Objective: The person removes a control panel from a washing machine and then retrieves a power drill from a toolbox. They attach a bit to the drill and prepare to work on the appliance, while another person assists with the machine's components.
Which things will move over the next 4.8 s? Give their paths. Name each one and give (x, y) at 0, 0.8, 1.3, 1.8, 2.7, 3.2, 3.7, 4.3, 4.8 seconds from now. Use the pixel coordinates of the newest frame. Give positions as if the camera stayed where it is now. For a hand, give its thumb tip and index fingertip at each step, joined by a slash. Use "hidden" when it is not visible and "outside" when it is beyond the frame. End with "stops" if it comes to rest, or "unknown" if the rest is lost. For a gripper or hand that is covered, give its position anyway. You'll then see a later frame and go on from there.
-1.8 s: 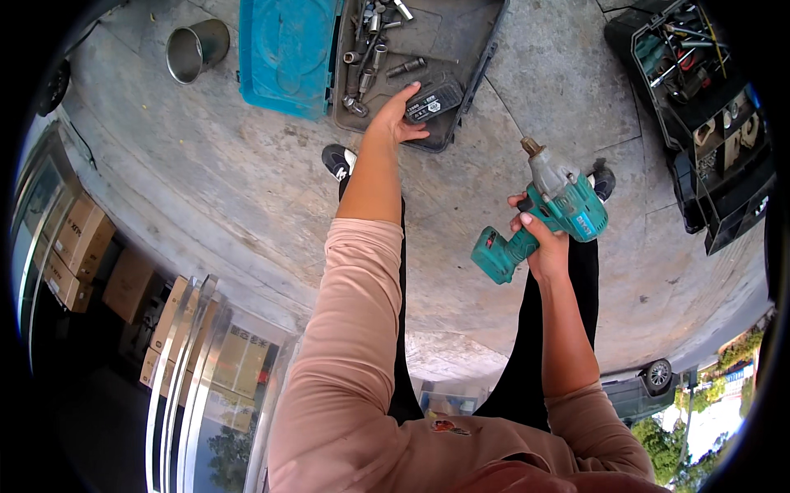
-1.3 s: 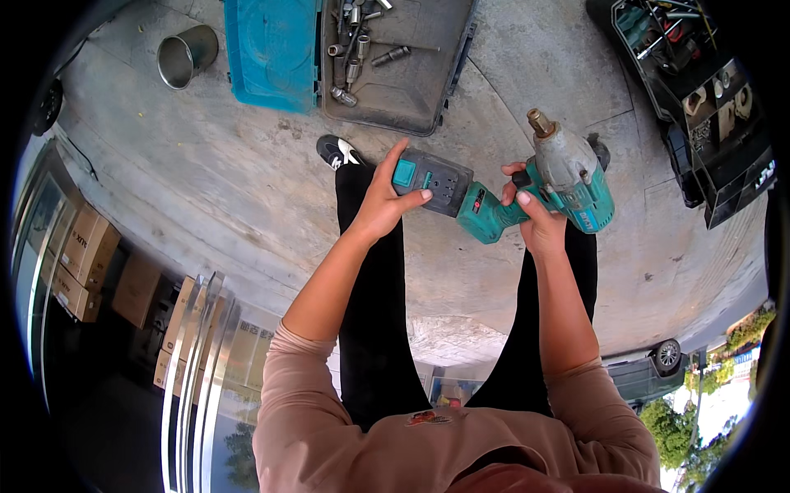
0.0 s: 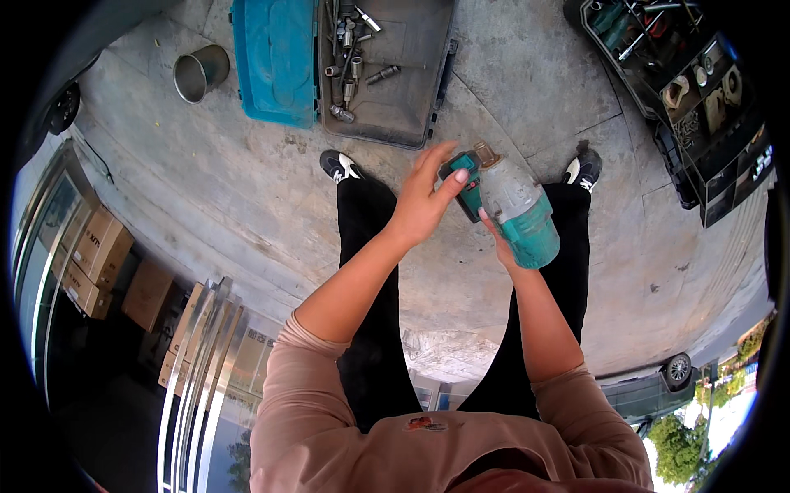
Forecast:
teal cordless impact wrench: (513, 210) (517, 176) (481, 167) (558, 187) (628, 221) (617, 217) (607, 212) (591, 197) (542, 210)
black and teal battery pack: (459, 170) (492, 120) (482, 119) (534, 124) (618, 141) (606, 136) (591, 131) (571, 124) (521, 130)
teal and black tool case: (328, 62) (328, 62) (322, 58) (363, 77) (463, 122) stops
long dark socket: hidden hidden hidden hidden hidden hidden (494, 164) (505, 197) (388, 259)
left hand: (471, 183)/(462, 151) (507, 155)/(489, 122) (435, 114)/(425, 113) (456, 149)/(454, 145) (543, 168)/(536, 155) (539, 191)/(529, 182) (498, 171)/(485, 164) (496, 197)/(497, 182) (370, 251)/(389, 244)
right hand: (483, 209)/(495, 181) (505, 202)/(523, 185) (469, 192)/(511, 157) (550, 201)/(574, 178) (619, 240)/(644, 220) (607, 235)/(634, 214) (592, 234)/(625, 209) (576, 219)/(606, 194) (528, 243)/(562, 206)

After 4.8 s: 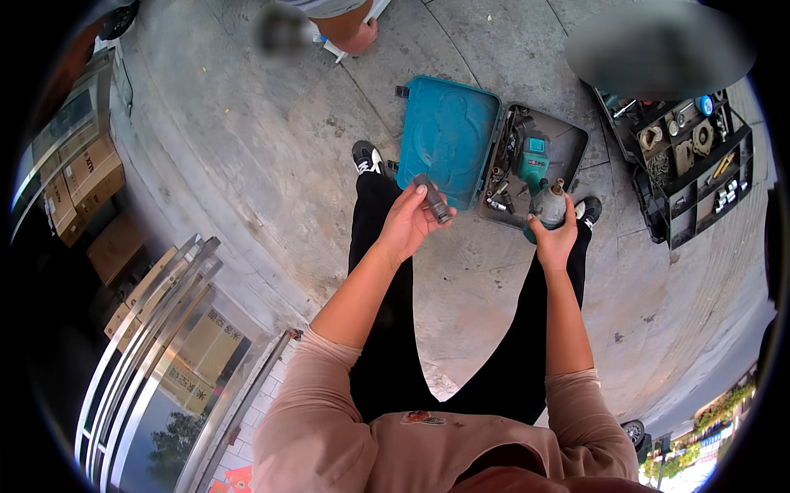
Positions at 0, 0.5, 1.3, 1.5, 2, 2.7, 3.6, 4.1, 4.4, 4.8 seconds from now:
teal cordless impact wrench: (544, 197) (467, 196) (259, 169) (242, 151) (250, 108) (260, 100) stops
black and teal battery pack: (533, 148) (471, 151) (303, 144) (284, 131) (288, 94) (296, 88) stops
long dark socket: (432, 198) (355, 281) (274, 255) (266, 252) (243, 221) (143, 97) hidden hidden (151, 9) (201, 90)
left hand: (421, 187)/(434, 189) (361, 286)/(352, 276) (277, 261)/(273, 253) (269, 257)/(265, 250) (243, 223)/(243, 219) (142, 99)/(146, 93) unknown
right hand: (533, 217)/(559, 196) (458, 227)/(481, 185) (253, 192)/(260, 158) (237, 170)/(243, 140) (242, 123)/(252, 96) unknown

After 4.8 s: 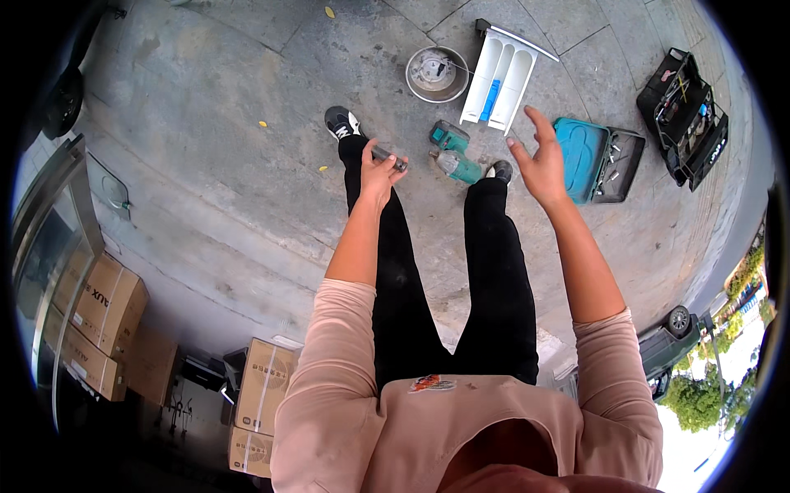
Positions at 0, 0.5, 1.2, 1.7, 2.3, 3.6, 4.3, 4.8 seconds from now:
teal cordless impact wrench: (457, 163) (448, 158) (463, 187) (465, 193) (468, 207) (353, 125) stops
black and teal battery pack: (449, 134) (450, 134) (438, 168) (452, 162) (453, 174) (366, 103) stops
long dark socket: (389, 159) (411, 146) (438, 163) (427, 181) (445, 203) (305, 112) stops
left hand: (393, 155)/(377, 141) (416, 142)/(404, 133) (448, 164)/(433, 147) (435, 185)/(428, 177) (444, 214)/(456, 197) (330, 132)/(333, 111) (437, 307)/(426, 282) (487, 344)/(475, 321)
right hand: (510, 141)/(529, 110) (454, 180)/(460, 151) (472, 209)/(472, 179) (476, 215)/(478, 179) (484, 229)/(481, 192) (485, 270)/(491, 256) (526, 270)/(532, 254) (572, 331)/(575, 304)

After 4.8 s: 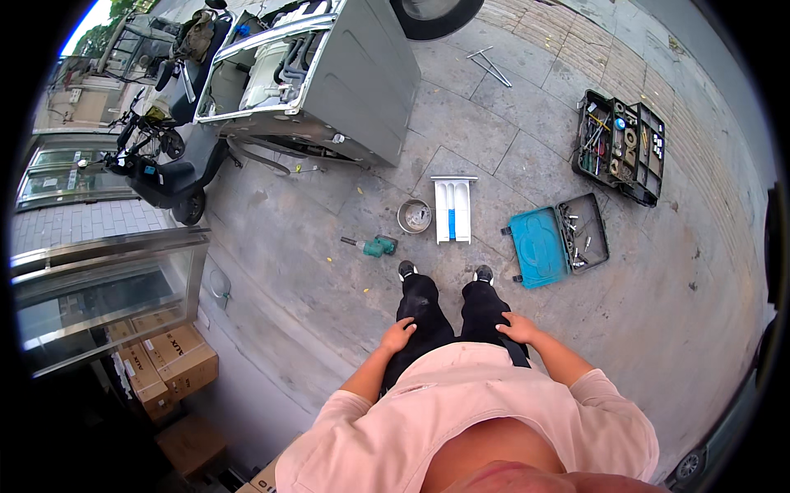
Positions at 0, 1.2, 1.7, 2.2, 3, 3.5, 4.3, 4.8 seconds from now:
white detergent drawer: (453, 208) (453, 208) (459, 205) (462, 206) (480, 197) (419, 241) (252, 354) (199, 371)
left hand: (415, 326)/(412, 318) (448, 197)/(447, 201) (452, 173)/(451, 183) (459, 178)/(460, 182) (467, 193)/(466, 196) (414, 251)/(408, 248) (260, 365)/(254, 365) (201, 376)/(198, 378)
right hand: (498, 326)/(505, 313) (485, 303)/(489, 292) (488, 295)/(491, 287) (484, 294)/(488, 287) (482, 297)/(485, 289) (484, 284)/(483, 276) (397, 282)/(400, 276) (271, 260)/(274, 257)

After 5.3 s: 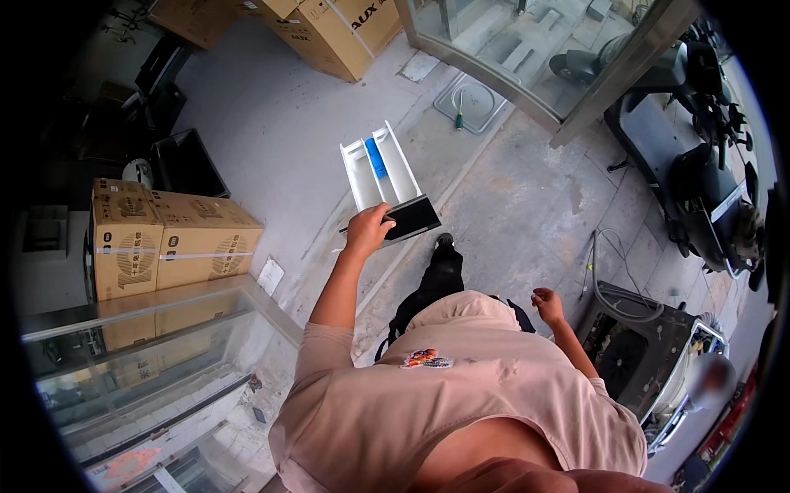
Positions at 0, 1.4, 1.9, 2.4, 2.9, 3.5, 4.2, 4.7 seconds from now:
white detergent drawer: (384, 182) (494, 84) (493, 88) (494, 141) (609, 200) (620, 125) (548, 57) (534, 57)
left hand: (394, 223)/(387, 212) (490, 101)/(493, 100) (480, 105)/(484, 104) (484, 165)/(488, 164) (599, 229)/(602, 224) (624, 141)/(622, 135) (553, 67)/(552, 66) (539, 67)/(538, 65)
right hand: (534, 297)/(534, 293) (515, 283)/(515, 289) (508, 272)/(507, 277) (523, 262)/(524, 262) (550, 299)/(555, 293) (608, 289)/(611, 286) (646, 236)/(644, 240) (648, 224)/(647, 229)

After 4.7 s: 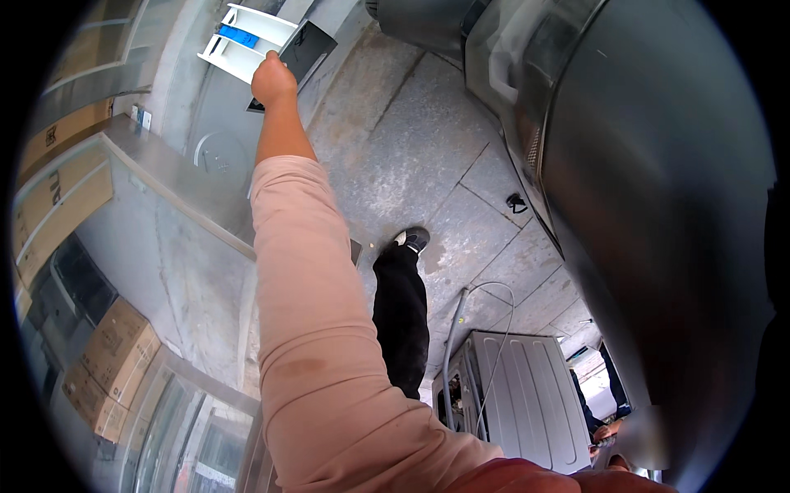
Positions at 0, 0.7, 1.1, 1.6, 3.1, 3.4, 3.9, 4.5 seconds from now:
white detergent drawer: (262, 48) (258, 69) (258, 69) hidden hidden hidden hidden hidden
left hand: (283, 65)/(279, 63) (419, 227)/(412, 209) (386, 384)/(384, 372) (374, 431)/(374, 419) (402, 468)/(405, 462) outside outside outside
right hand: (454, 438)/(459, 431) (435, 454)/(439, 446) (394, 463)/(398, 457) (371, 471)/(375, 464) (314, 460)/(314, 454) (325, 463)/(325, 458) (338, 467)/(338, 463) (371, 478)/(372, 475)

